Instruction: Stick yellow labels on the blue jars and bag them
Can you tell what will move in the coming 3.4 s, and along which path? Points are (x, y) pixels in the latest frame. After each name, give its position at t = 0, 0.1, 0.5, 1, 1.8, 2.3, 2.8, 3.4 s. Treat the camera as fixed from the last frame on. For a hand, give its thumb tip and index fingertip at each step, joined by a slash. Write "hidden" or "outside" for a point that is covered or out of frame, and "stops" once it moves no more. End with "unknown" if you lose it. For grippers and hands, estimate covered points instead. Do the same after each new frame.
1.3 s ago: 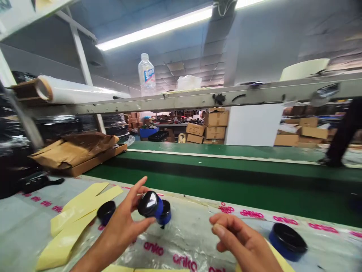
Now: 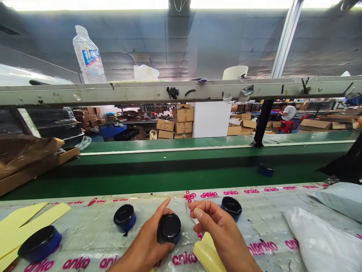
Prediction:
blue jar with black lid: (169, 228) (167, 224) (166, 216) (168, 216) (169, 217) stops
left hand: (167, 244)/(170, 199) (167, 237)/(166, 195) (169, 217)/(158, 190) (167, 221)/(160, 192) (168, 221)/(162, 194) (167, 223)/(162, 194) (169, 223)/(163, 196) (169, 223)/(165, 197)
right hand: (196, 208)/(193, 213) (193, 209)/(191, 217) (177, 215)/(180, 229) (174, 216)/(178, 228) (176, 218)/(176, 227) (175, 219)/(175, 226) stops

